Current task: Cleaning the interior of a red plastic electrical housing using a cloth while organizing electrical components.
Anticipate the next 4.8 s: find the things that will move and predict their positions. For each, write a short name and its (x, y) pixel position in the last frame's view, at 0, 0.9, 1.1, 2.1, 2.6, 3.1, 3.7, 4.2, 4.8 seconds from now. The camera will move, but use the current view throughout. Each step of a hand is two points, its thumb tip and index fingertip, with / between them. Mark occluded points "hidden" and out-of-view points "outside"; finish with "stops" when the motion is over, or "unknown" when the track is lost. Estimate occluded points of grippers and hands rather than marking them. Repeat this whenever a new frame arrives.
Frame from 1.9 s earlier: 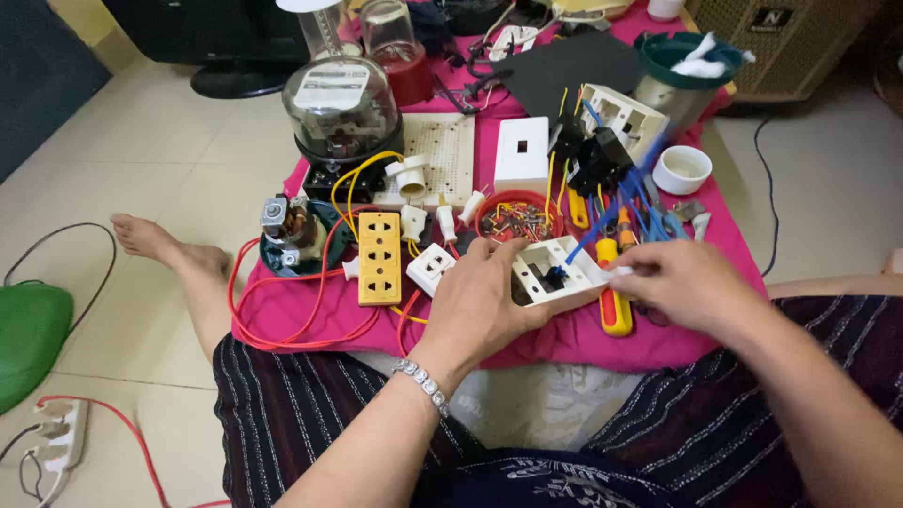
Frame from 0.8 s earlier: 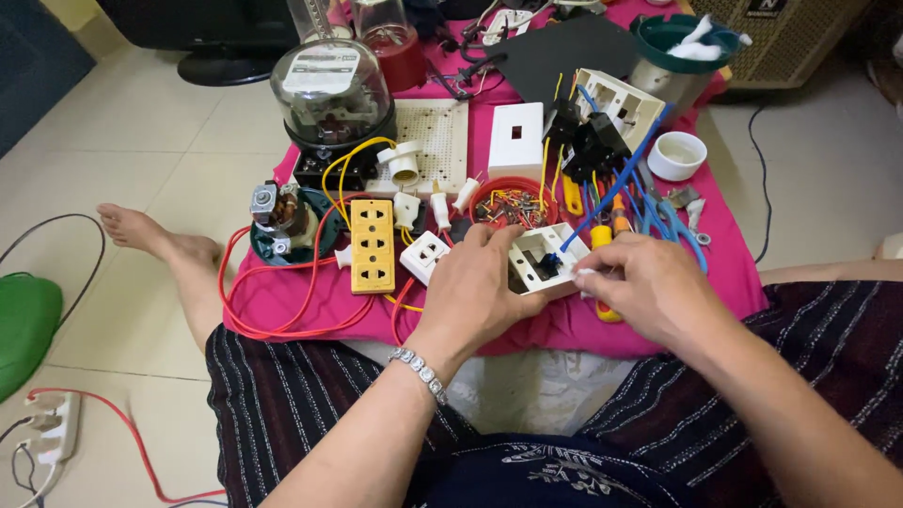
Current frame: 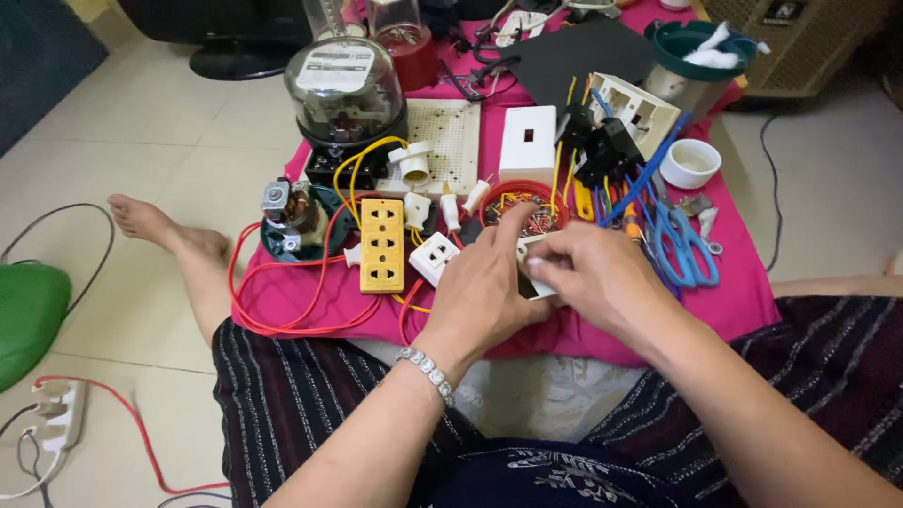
cream switch box with two blue wires: (536, 265) (556, 255) (564, 265) (571, 260) (564, 257) (583, 205) (490, 214) (496, 216) (537, 231)
small white cleaning cloth: (535, 262) (545, 289) (626, 265) (623, 226) (608, 227) (673, 178) (572, 198) (571, 214) (593, 211)
left hand: (544, 305)/(531, 205) (551, 306)/(537, 210) (562, 288)/(528, 229) (564, 299)/(533, 253) (569, 294)/(530, 254) (546, 214)/(488, 183) (464, 175)/(503, 176) (470, 167)/(471, 193) (473, 172)/(541, 201)
right hand: (535, 274)/(531, 269) (549, 300)/(543, 292) (626, 270)/(627, 261) (621, 236)/(625, 224) (606, 234)/(609, 224) (674, 185)/(659, 172) (570, 209)/(571, 185) (575, 215)/(572, 191) (595, 212)/(587, 197)

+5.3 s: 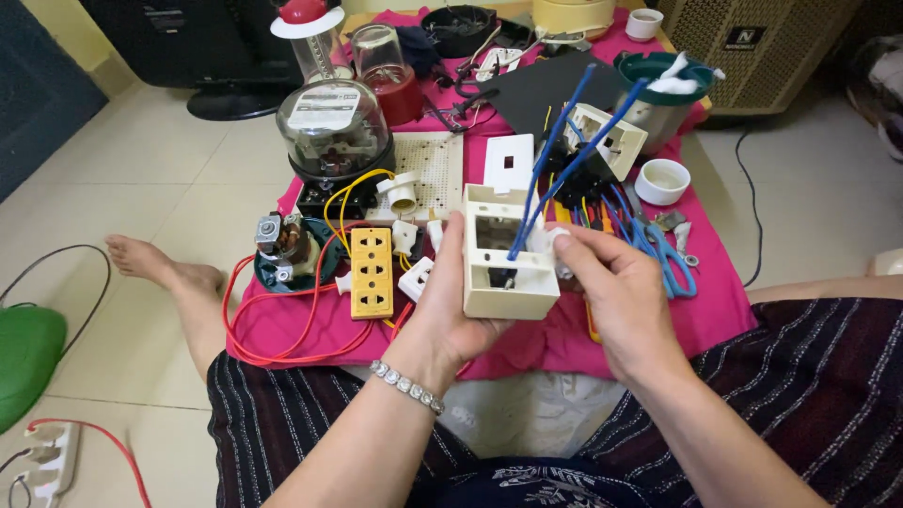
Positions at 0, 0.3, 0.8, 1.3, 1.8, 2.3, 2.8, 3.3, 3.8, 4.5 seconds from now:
cream switch box with two blue wires: (508, 254) (524, 279) (533, 294) (524, 289) (525, 265) (500, 250) (468, 243) (446, 219) (426, 210) (403, 200)
small white cleaning cloth: (559, 246) (586, 207) (580, 221) (607, 245) (576, 216) (545, 214) (509, 242) (575, 197) (528, 244) (550, 271)
clear blender jar with red base: (387, 76) (387, 76) (387, 76) (387, 76) (387, 76) (387, 76) (387, 76) (387, 76) (387, 76) (319, 139)
left hand: (452, 203)/(515, 229) (488, 217)/(548, 260) (496, 222)/(565, 289) (494, 223)/(568, 277) (486, 210)/(540, 218) (452, 216)/(498, 223) (436, 221)/(478, 219) (413, 187)/(459, 184) (412, 180)/(410, 190) (369, 138)/(269, 136)
right hand: (554, 239)/(552, 224) (586, 206)/(582, 200) (592, 211)/(573, 208) (609, 215)/(590, 213) (579, 225)/(571, 207) (547, 224)/(540, 195) (510, 256)/(495, 235) (577, 203)/(574, 188) (529, 250)/(522, 238) (549, 277)/(537, 257)

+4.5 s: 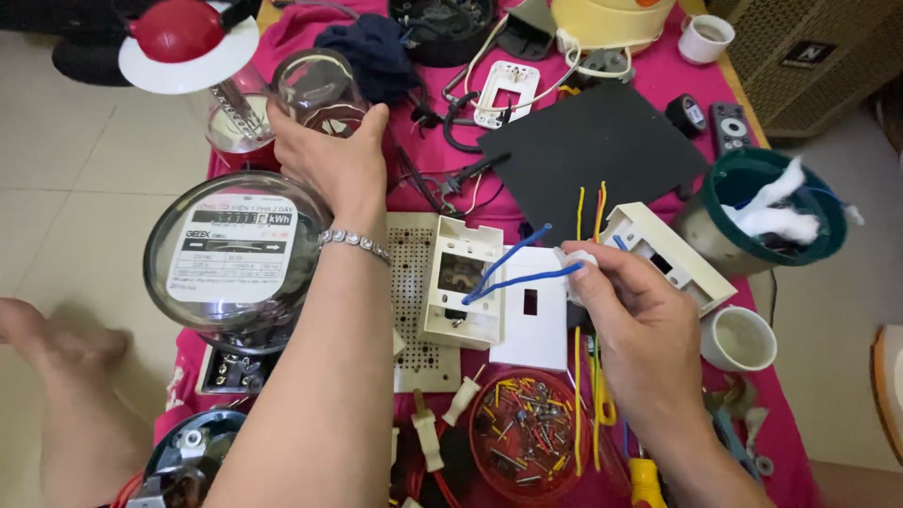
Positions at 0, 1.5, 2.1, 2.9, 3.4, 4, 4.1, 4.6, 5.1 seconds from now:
small white cleaning cloth: (580, 265) (518, 328) (489, 327) (568, 218) (539, 248) (532, 265) (570, 211) (548, 227) (542, 218)
clear blender jar with red base: (327, 110) (480, 296) (460, 276) (498, 276) (482, 269) (464, 268) (481, 269) (484, 269) (502, 277)
left hand: (380, 111)/(271, 104) (463, 256)/(452, 248) (439, 236)/(431, 231) (487, 236)/(474, 204) (485, 228)/(441, 198) (490, 233)/(415, 183) (504, 238)/(428, 178) (440, 213)/(491, 203) (476, 227)/(506, 218)
right hand: (581, 272)/(566, 249) (520, 342)/(508, 307) (493, 337)/(479, 298) (574, 227)/(554, 216) (526, 253)/(531, 214) (527, 267)/(526, 247) (571, 217)/(575, 203) (539, 240)/(537, 208) (548, 234)/(540, 204)

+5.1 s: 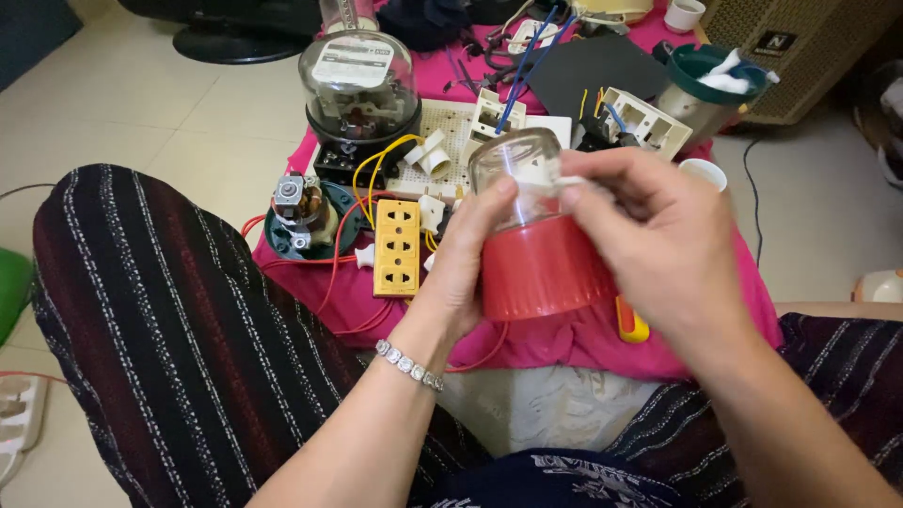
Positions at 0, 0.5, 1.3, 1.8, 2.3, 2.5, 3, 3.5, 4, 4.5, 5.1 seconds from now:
small white cleaning cloth: (567, 183) (584, 175) (580, 182) (597, 195) (569, 212) (574, 206) (585, 191) (594, 201) (613, 189) (526, 206) (560, 183)
clear blender jar with red base: (533, 229) (537, 220) (533, 225) (536, 227) (521, 231) (536, 230) (524, 229) (508, 213) (515, 198) (504, 210) (513, 204)
left hand: (500, 190)/(523, 191) (472, 175)/(529, 174) (505, 195)/(513, 186) (492, 196)/(531, 194) (495, 195)/(506, 193) (500, 178)/(517, 183) (495, 174)/(508, 195) (475, 191)/(475, 181) (451, 177)/(506, 177) (460, 183)/(507, 189) (459, 155)/(486, 171)
right hand: (572, 199)/(565, 170) (590, 184)/(572, 179) (591, 188)/(580, 174) (610, 199)/(596, 197) (565, 227)/(564, 205) (597, 219)/(581, 217) (587, 200)/(583, 186) (605, 209)/(589, 193) (620, 184)/(590, 188) (528, 224)/(519, 189) (592, 191)/(583, 193)

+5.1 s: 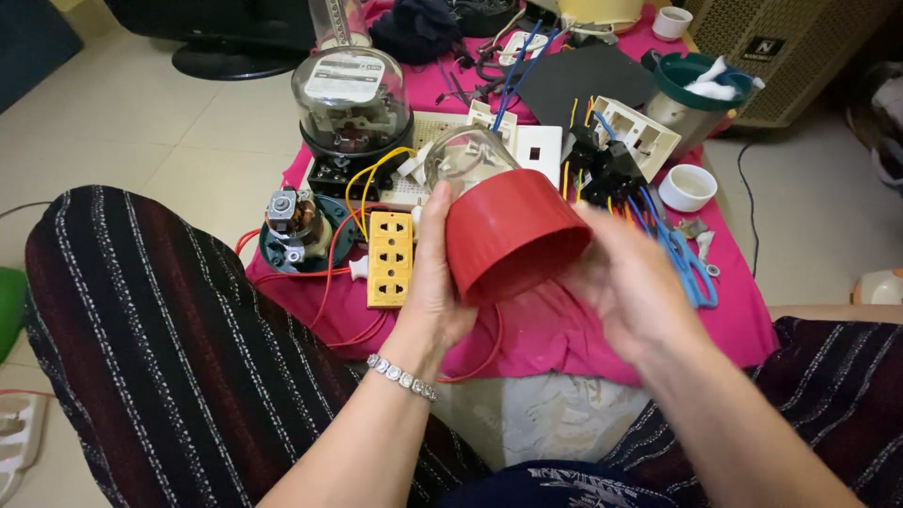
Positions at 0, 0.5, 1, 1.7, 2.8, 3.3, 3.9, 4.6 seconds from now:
small white cleaning cloth: (546, 193) (570, 176) (588, 185) hidden (588, 176) (561, 178) (546, 204) (586, 207)
clear blender jar with red base: (502, 214) (516, 217) (524, 219) (507, 213) (519, 204) (513, 216) (517, 230) (537, 244)
left hand: (444, 168)/(475, 182) (463, 194)/(493, 189) (465, 197)/(512, 206) (451, 168)/(480, 189) (455, 187)/(505, 189) (471, 198)/(495, 196) (484, 189)/(487, 197) (494, 189)/(518, 210)
right hand: (579, 200)/(572, 201) (586, 177)/(560, 178) (601, 189)/(581, 185) (559, 215)/(552, 218) (609, 183)/(586, 181) (568, 184)/(560, 179) (546, 199)/(547, 199) (587, 192)/(581, 196)

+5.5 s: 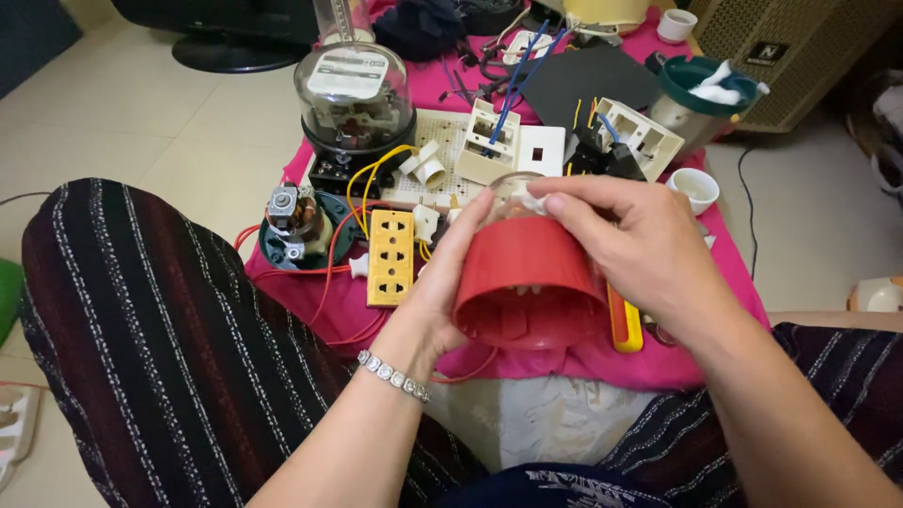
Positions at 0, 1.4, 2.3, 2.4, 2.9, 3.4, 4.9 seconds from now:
small white cleaning cloth: (538, 200) (573, 203) (571, 201) (571, 195) (580, 225) (589, 255) (571, 215)
clear blender jar with red base: (526, 260) (526, 244) (525, 247) (524, 246) (525, 227) (494, 224) (489, 224)
left hand: (484, 196)/(529, 215) (479, 186)/(509, 215) (490, 186)/(492, 207) (491, 181)/(499, 203) (472, 184)/(503, 207) (438, 167)/(479, 193) (451, 173)/(433, 168)
right hand: (559, 205)/(538, 195) (580, 193)/(573, 205) (569, 203)/(569, 211) (573, 199)/(573, 208) (571, 184)/(578, 217) (565, 216)/(556, 234) (560, 220)/(556, 215)

